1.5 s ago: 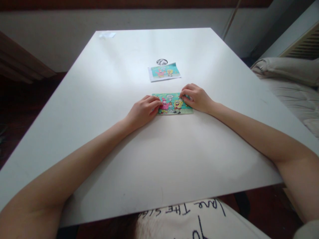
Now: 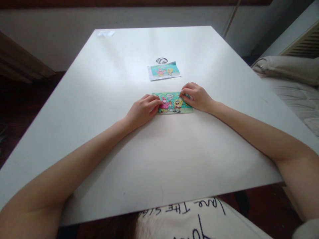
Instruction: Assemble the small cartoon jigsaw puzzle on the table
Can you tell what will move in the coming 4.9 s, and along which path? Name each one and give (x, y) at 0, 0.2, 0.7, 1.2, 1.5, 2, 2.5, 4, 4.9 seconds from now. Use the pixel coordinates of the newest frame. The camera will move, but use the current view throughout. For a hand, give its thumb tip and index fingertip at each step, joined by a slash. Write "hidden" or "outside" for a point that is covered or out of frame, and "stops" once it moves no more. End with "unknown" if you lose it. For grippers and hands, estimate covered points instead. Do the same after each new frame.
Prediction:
left hand: (160, 106)/(163, 106) (159, 106)/(163, 106) (160, 106)/(163, 106) (160, 106)/(163, 106) (159, 106)/(163, 105) (159, 105)/(163, 105) (159, 106)/(163, 105) (155, 102)/(158, 100) (157, 103)/(161, 102)

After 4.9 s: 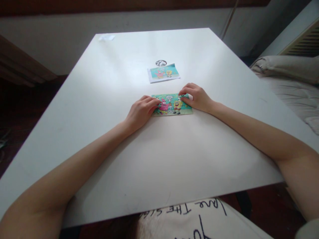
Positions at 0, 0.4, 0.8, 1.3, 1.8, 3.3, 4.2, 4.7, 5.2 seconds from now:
right hand: (182, 98)/(179, 98) (183, 96)/(181, 92) (182, 95)/(183, 90) (182, 97)/(181, 93) (184, 98)/(180, 95) (187, 95)/(181, 95) stops

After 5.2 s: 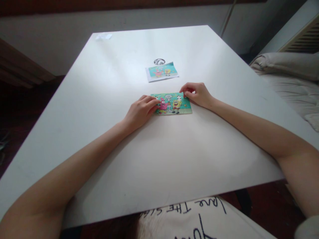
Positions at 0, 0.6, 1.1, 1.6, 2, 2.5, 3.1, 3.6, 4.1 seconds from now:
small green patterned jigsaw piece: (158, 106) (154, 104) (150, 106) (152, 105) (152, 104) (155, 105) stops
left hand: (158, 106)/(161, 104) (148, 106)/(154, 107) (146, 104)/(150, 106) (148, 105)/(152, 106) (150, 104)/(153, 104) (157, 107)/(156, 104) stops

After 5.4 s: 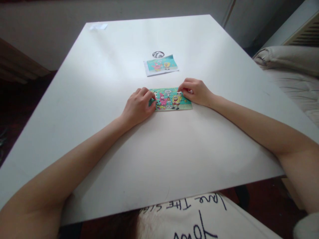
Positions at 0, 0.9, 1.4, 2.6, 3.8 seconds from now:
left hand: (154, 102)/(155, 100) (156, 103)/(158, 100) (158, 103)/(161, 103) (154, 104)/(161, 103) (152, 107)/(157, 100)

